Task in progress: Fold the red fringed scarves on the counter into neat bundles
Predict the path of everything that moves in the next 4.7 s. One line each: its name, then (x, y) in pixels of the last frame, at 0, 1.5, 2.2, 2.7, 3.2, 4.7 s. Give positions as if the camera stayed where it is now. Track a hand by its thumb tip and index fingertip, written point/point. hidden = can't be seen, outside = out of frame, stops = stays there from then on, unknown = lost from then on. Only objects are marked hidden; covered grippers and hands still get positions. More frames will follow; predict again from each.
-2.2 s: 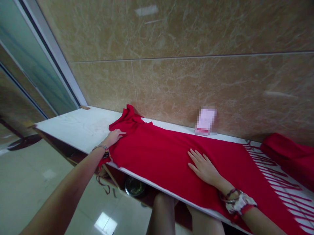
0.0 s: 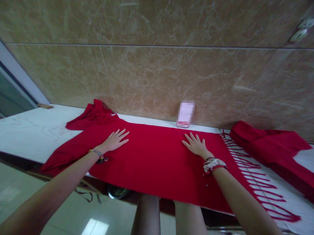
left hand: (128, 140)/(129, 132) (139, 144)/(141, 135) (154, 140)/(153, 132) (157, 132)/(155, 126) (157, 133)/(155, 127) (121, 146)/(124, 138)
right hand: (183, 141)/(185, 134) (217, 154)/(216, 146) (226, 161)/(226, 153) (170, 136)/(171, 129) (208, 136)/(208, 132) (138, 154)/(133, 142)

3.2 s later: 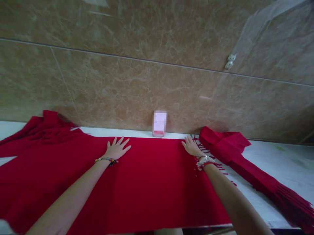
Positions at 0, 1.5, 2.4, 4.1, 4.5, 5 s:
red fringed scarf: (125, 178) (118, 186) (117, 174) (123, 176) (126, 177) (119, 177)
left hand: (130, 146)/(128, 139) (81, 171)/(86, 158) (61, 185)/(72, 165) (107, 146)/(109, 139) (113, 141)/(114, 140) (97, 138)/(100, 138)
right hand: (181, 143)/(181, 140) (101, 180)/(96, 164) (76, 211)/(76, 189) (183, 145)/(181, 139) (182, 142)/(178, 139) (192, 143)/(191, 143)

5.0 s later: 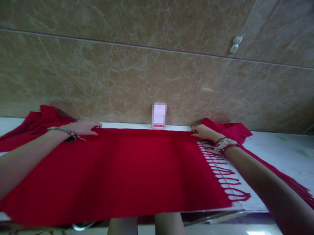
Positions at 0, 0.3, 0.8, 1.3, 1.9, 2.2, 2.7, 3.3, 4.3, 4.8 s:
red fringed scarf: (120, 168) (115, 180) (118, 180) (124, 155) (127, 149) (127, 150) (130, 144) stops
right hand: (193, 135)/(191, 135) (211, 160)/(209, 163) (184, 163)/(180, 153) (176, 146)/(174, 139) (179, 142)/(176, 137) (185, 146)/(182, 139) (195, 157)/(191, 151) (199, 154)/(188, 151) (204, 160)/(198, 162) (206, 163)/(200, 164)

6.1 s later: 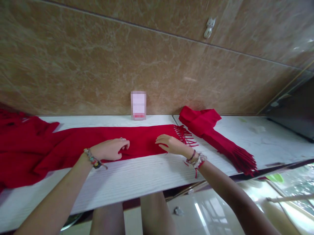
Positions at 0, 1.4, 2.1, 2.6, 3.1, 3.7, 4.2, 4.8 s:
red fringed scarf: (103, 137) (95, 142) (101, 146) (99, 146) (100, 146) (104, 146) (102, 143) (100, 139)
left hand: (118, 153)/(126, 152) (113, 159)/(122, 159) (147, 146)/(142, 134) (145, 145)/(137, 132) stops
right hand: (160, 146)/(155, 146) (161, 154)/(159, 156) (162, 153)/(159, 138) (147, 139)/(145, 130) unknown

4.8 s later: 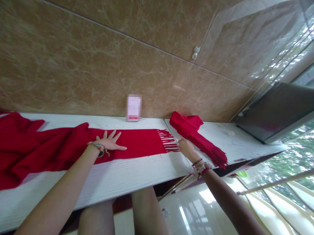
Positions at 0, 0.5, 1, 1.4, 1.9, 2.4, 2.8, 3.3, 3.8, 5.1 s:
right hand: (178, 145)/(175, 147) (176, 149)/(174, 150) (174, 151)/(170, 151) (173, 140)/(168, 140) (172, 135)/(170, 135) (173, 133)/(171, 134) (167, 133)/(167, 134) (162, 132)/(163, 130) (162, 131)/(164, 128) (144, 138)/(144, 131)

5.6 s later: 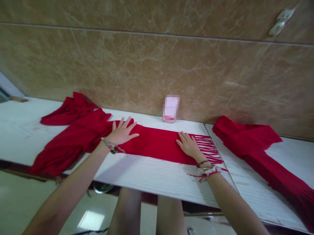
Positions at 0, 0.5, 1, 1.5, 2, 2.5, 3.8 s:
red fringed scarf: (137, 139) (125, 140) (127, 141) (125, 140) (124, 142) (124, 142) (128, 143)
left hand: (137, 133)/(135, 122) (86, 129)/(81, 121) (86, 134)/(96, 136) (76, 137)/(87, 139) (71, 146)/(78, 151) (70, 150)/(74, 155) (119, 134)/(115, 129)
right hand: (178, 141)/(178, 134) (183, 142)/(183, 135) (169, 144)/(166, 139) (137, 153)/(134, 154) (139, 154)/(135, 156) (139, 157)/(135, 159) (138, 161)/(138, 147)

